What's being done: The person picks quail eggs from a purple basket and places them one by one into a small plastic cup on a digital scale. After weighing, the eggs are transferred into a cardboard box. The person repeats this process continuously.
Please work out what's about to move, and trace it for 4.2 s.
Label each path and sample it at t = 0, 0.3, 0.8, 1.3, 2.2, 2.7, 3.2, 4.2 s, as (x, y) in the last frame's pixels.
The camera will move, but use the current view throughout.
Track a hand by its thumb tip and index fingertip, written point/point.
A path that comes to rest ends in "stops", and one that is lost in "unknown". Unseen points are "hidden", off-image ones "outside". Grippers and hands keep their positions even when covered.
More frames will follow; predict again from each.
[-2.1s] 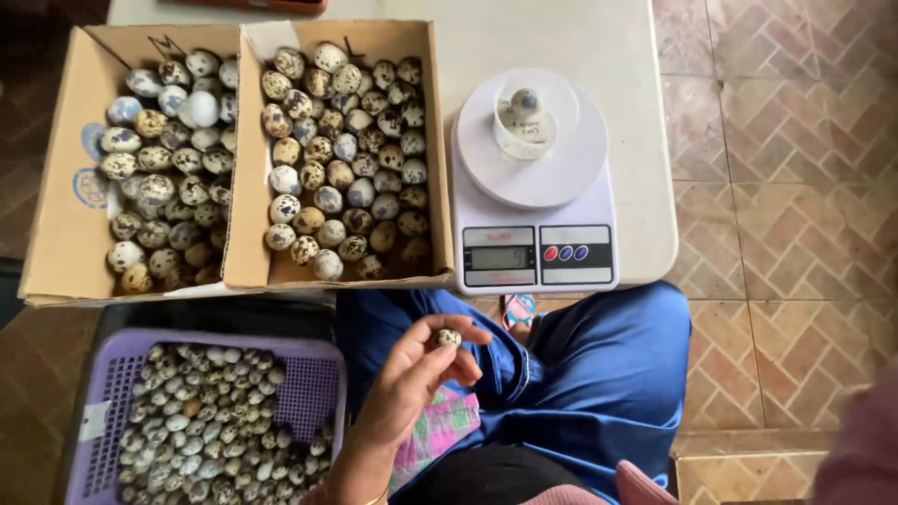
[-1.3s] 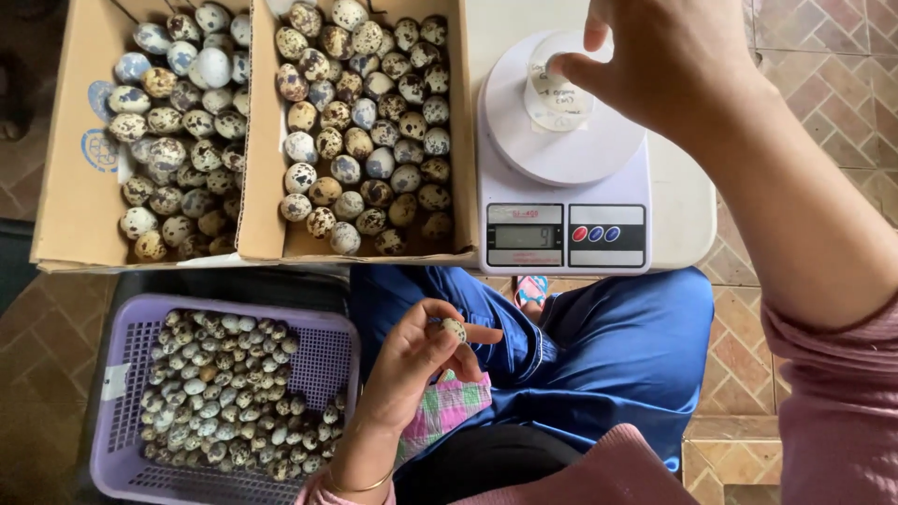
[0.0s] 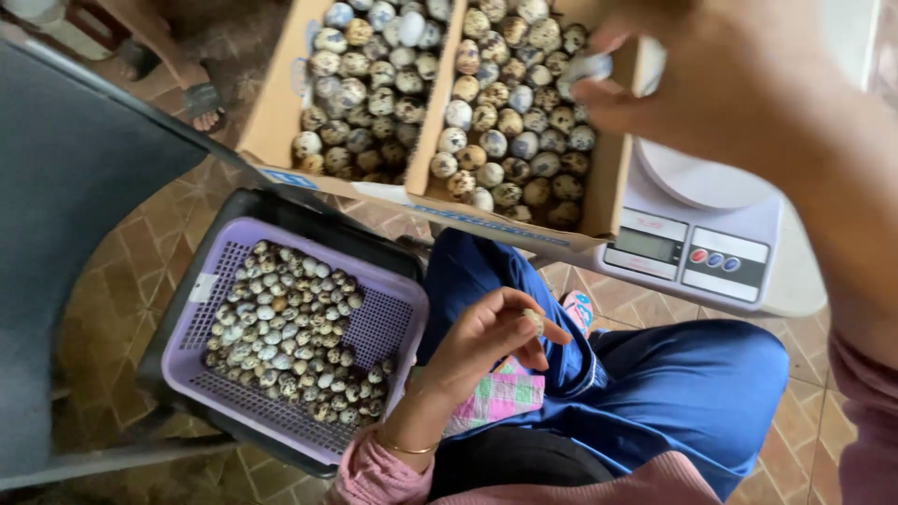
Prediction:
blue-white quail egg: (589, 70) (422, 77) (344, 74) (341, 77) (339, 85) stops
pale speckled quail egg: (530, 323) (490, 320) (457, 310) (450, 306) (639, 191) (757, 120) (732, 125) (734, 120)
left hand: (528, 326)/(539, 317) (496, 326)/(509, 309) (468, 319)/(482, 298) (461, 315)/(474, 293) (565, 350)/(580, 308) (559, 332)/(569, 310) (556, 321)/(571, 302) (549, 303)/(566, 288)
right hand: (591, 85)/(621, 50) (428, 90)/(441, 55) (360, 75)/(363, 48) (361, 80)/(346, 46) (650, 321)/(647, 283) (740, 146)/(748, 115) (720, 152)/(724, 114) unknown

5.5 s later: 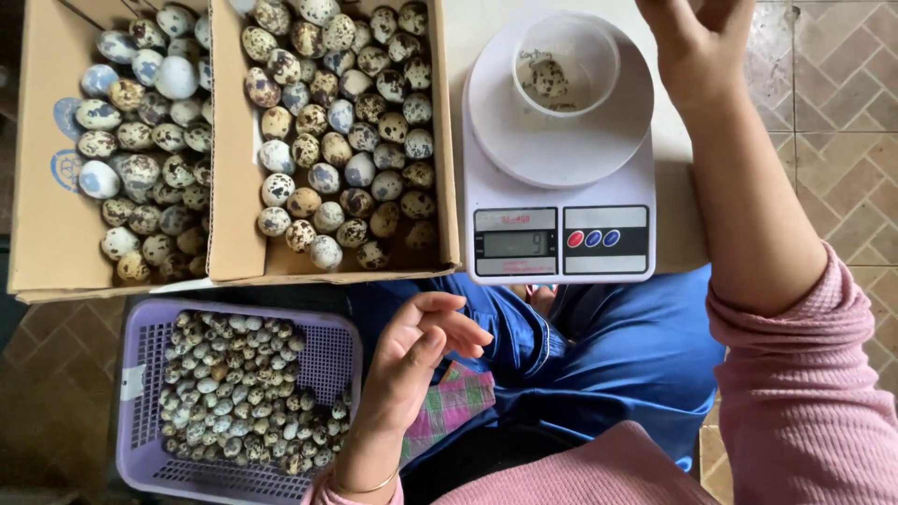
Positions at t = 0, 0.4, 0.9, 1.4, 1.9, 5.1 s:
left hand: (439, 334)/(460, 302) (438, 336)/(460, 304) (417, 345)/(441, 314) (403, 350)/(428, 317) (403, 350)/(425, 319) (266, 343)/(262, 341)

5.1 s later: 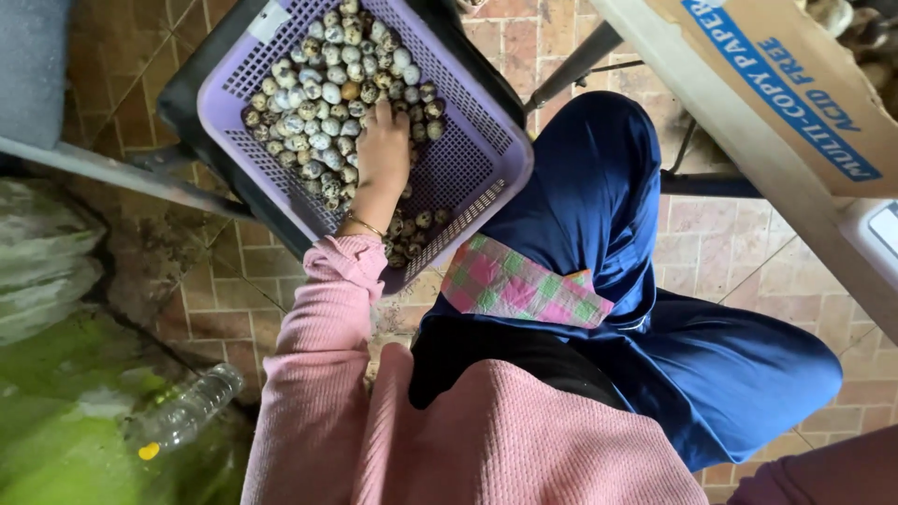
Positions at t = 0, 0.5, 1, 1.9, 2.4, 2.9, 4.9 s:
gray spotted quail egg: hidden hidden hidden (894, 364) outside outside outside
brown blotched quail egg: hidden hidden hidden (805, 368) (815, 318) (685, 273) (760, 230)
left hand: (398, 127)/(398, 122) (401, 138)/(398, 126) (401, 133)/(403, 117) (848, 358)/(845, 346) (835, 285)/(836, 294) (691, 245)/(708, 259) (763, 224)/(778, 232)

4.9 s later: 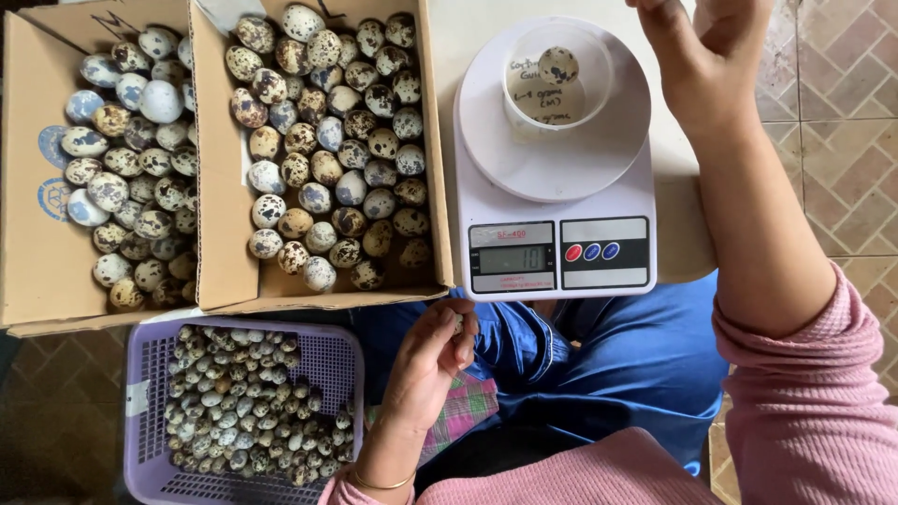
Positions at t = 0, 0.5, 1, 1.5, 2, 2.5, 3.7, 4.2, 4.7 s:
gray spotted quail egg: (557, 65) (557, 65) (557, 65) (557, 65) (557, 65) (541, 62) (542, 29) (364, 20) (359, 10)
brown blotched quail egg: (457, 321) (463, 328) (459, 328) (454, 330) (447, 340) (415, 351) (398, 360) (380, 369) (377, 371)
left hand: (453, 318)/(473, 310) (455, 318)/(479, 317) (451, 318)/(475, 318) (447, 320)/(471, 320) (441, 331)/(466, 329) (408, 340)/(433, 333) (390, 347)/(417, 341) (373, 357)/(396, 347) (369, 357)/(394, 347)

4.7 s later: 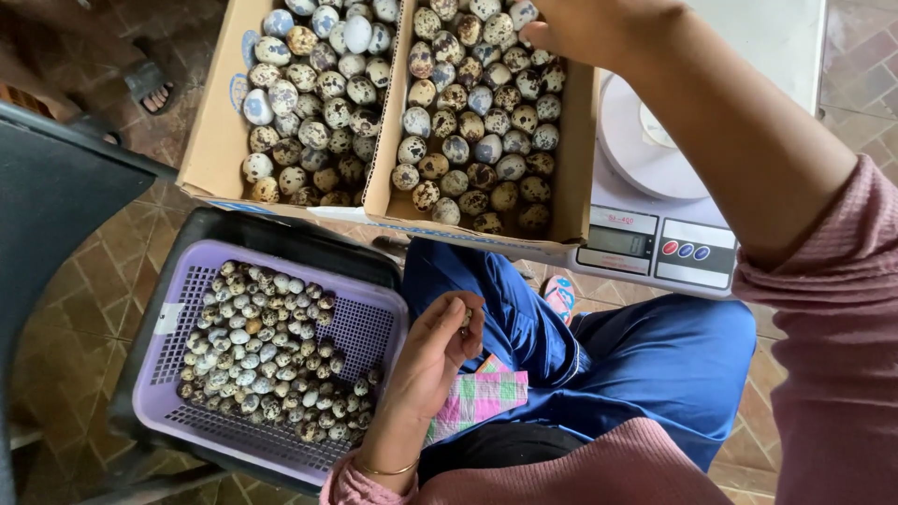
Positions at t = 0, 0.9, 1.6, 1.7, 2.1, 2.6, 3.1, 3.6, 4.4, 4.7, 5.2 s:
brown blotched quail egg: (466, 318) hidden (716, 83) (701, 81) (684, 104) (688, 80) stops
left hand: (460, 305)/(481, 303) (574, 368)/(575, 300) (540, 345)/(538, 290) (534, 342)/(532, 289) (528, 337)/(526, 287) (527, 335)/(525, 290) (541, 327)/(538, 286) (553, 320)/(552, 281) (551, 320)/(548, 280) stops
right hand: (536, 35)/(559, 18) (581, 363)/(542, 317) (701, 104)/(710, 73) (693, 101)/(698, 74) (683, 122)/(684, 99) (728, 79)/(726, 64) (771, 75)/(753, 66) (768, 81)/(750, 78) (764, 84)/(742, 86) stops

